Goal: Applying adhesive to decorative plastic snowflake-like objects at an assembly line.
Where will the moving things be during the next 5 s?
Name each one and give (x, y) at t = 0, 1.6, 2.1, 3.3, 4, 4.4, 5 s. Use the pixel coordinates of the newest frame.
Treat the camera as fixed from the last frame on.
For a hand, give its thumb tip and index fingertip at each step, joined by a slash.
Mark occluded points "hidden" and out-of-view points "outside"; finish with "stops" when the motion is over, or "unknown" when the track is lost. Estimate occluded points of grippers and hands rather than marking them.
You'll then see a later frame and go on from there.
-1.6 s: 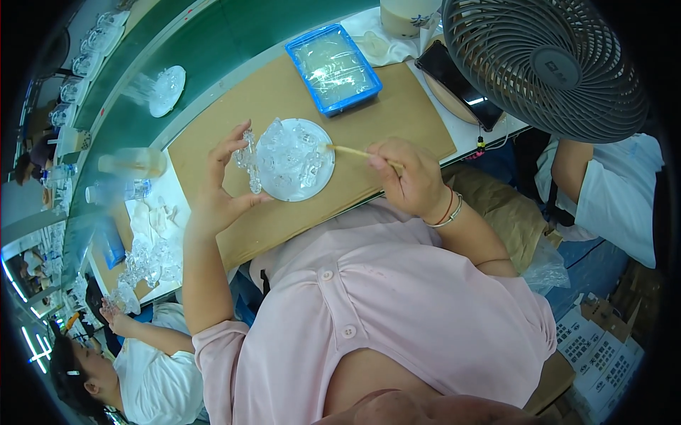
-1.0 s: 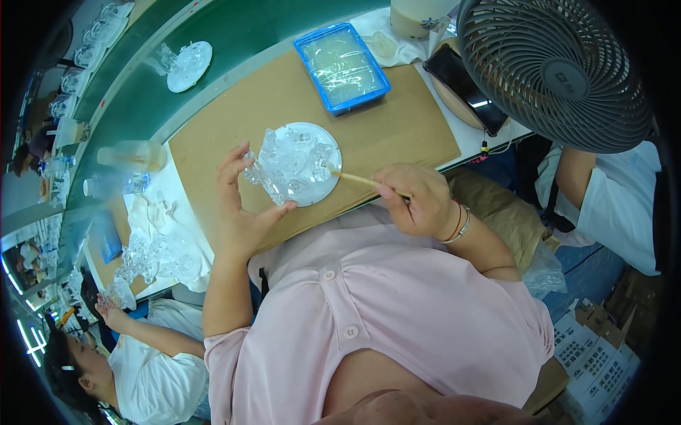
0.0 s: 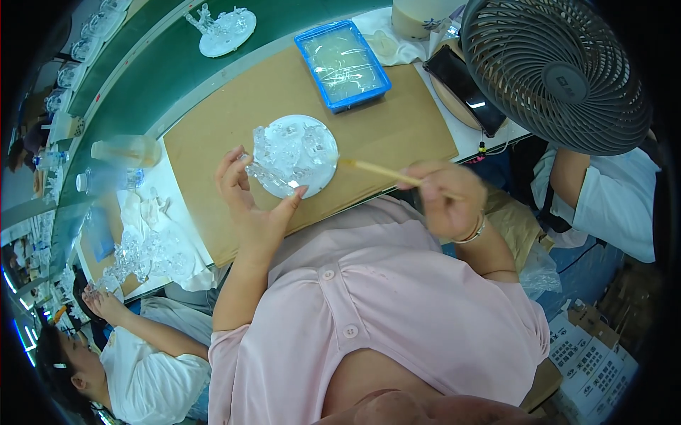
wooden glue applicator stick: (392, 174) (378, 152) (375, 183) (419, 113) (361, 159) (360, 144) (366, 156)
clear snowflake ornament on white round base: (294, 157) (304, 153) (304, 163) (299, 172) (292, 156) (296, 159) (297, 164)
left hand: (304, 188)/(247, 157) (277, 179)/(262, 165) (302, 193)/(284, 188) (287, 206)/(282, 194) (293, 190)/(288, 177) (296, 190)/(292, 178) (303, 190)/(297, 181)
right hand: (416, 182)/(416, 173) (393, 148)/(395, 148) (389, 179)/(393, 182) (446, 116)/(445, 111) (379, 149)/(380, 147) (371, 138)/(374, 136) (378, 154)/(380, 154)

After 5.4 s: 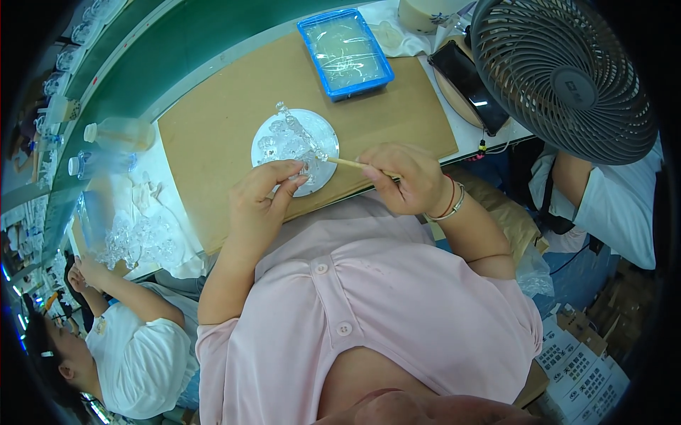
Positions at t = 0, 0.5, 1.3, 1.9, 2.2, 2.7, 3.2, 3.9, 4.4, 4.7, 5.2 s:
wooden glue applicator stick: (360, 166) (351, 197) (390, 153) (374, 153) (355, 156) (378, 166) (402, 123) (376, 75) (383, 63) (387, 58) (400, 72)
clear snowflake ornament on white round base: (295, 151) (295, 151) (242, 78) outside stops
clear snowflake ornament on white round base: (154, 241) (154, 241) (154, 241) (154, 241) (154, 241) (96, 233) (254, 146) (266, 140) (288, 146) (279, 149) (284, 144)
left hand: (300, 178)/(297, 169) (299, 180)/(298, 167) (224, 76)/(222, 75) (177, 159)/(152, 125) (143, 246)/(119, 238) (113, 249)/(97, 245) (226, 138)/(201, 116) (227, 139)/(224, 126) (251, 143)/(246, 126) (213, 169)/(207, 147) (238, 147)/(236, 133)
right hand: (370, 162)/(374, 162) (366, 201)/(370, 199) (439, 161)/(431, 151) (425, 163)/(425, 153) (405, 159)/(405, 149) (429, 179)/(432, 165) (466, 156)/(472, 146) (392, 69)/(396, 67) (399, 53)/(410, 56) (388, 60)/(398, 61) (425, 66)/(432, 68)

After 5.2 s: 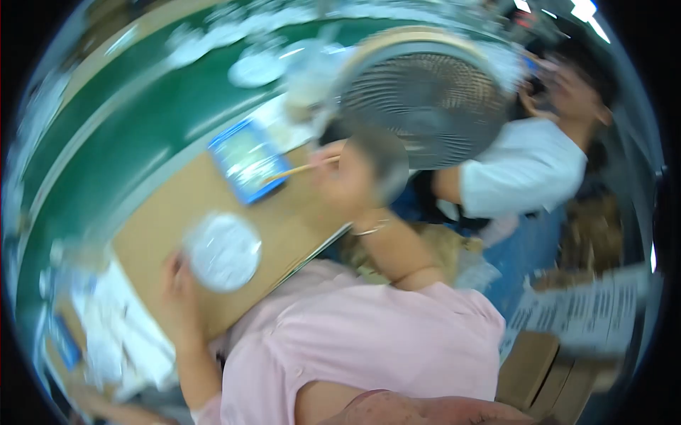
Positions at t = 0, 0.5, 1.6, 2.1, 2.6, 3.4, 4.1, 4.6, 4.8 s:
wooden glue applicator stick: (298, 170) (297, 255) (245, 259) (253, 244) (222, 243) (240, 235) (255, 229) (280, 230) (287, 240)
right hand: (315, 159)/(321, 158) (317, 243)/(317, 241) (254, 255)/(258, 250) (265, 248)/(268, 243) (226, 246)/(231, 241) (212, 265)/(209, 256) (261, 222)/(265, 217) (290, 232)/(293, 226) (297, 246)/(300, 239)

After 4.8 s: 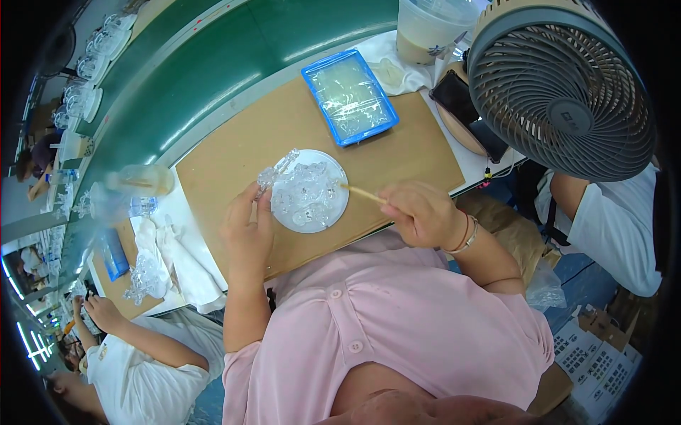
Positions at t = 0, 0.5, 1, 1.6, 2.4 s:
wooden glue applicator stick: (373, 197) (350, 220) (377, 191) (367, 221) (376, 193)
clear snowflake ornament on white round base: (306, 190) (306, 202) (307, 206) (301, 206) (296, 192)
left hand: (267, 194)/(259, 186) (271, 224)/(245, 179) (270, 234)/(265, 189) (292, 239)/(259, 205) (298, 222)/(252, 197)
right hand: (383, 206)/(389, 200) (370, 236)/(375, 231) (388, 192)/(392, 190) (375, 222)/(386, 215) (394, 198)/(398, 197)

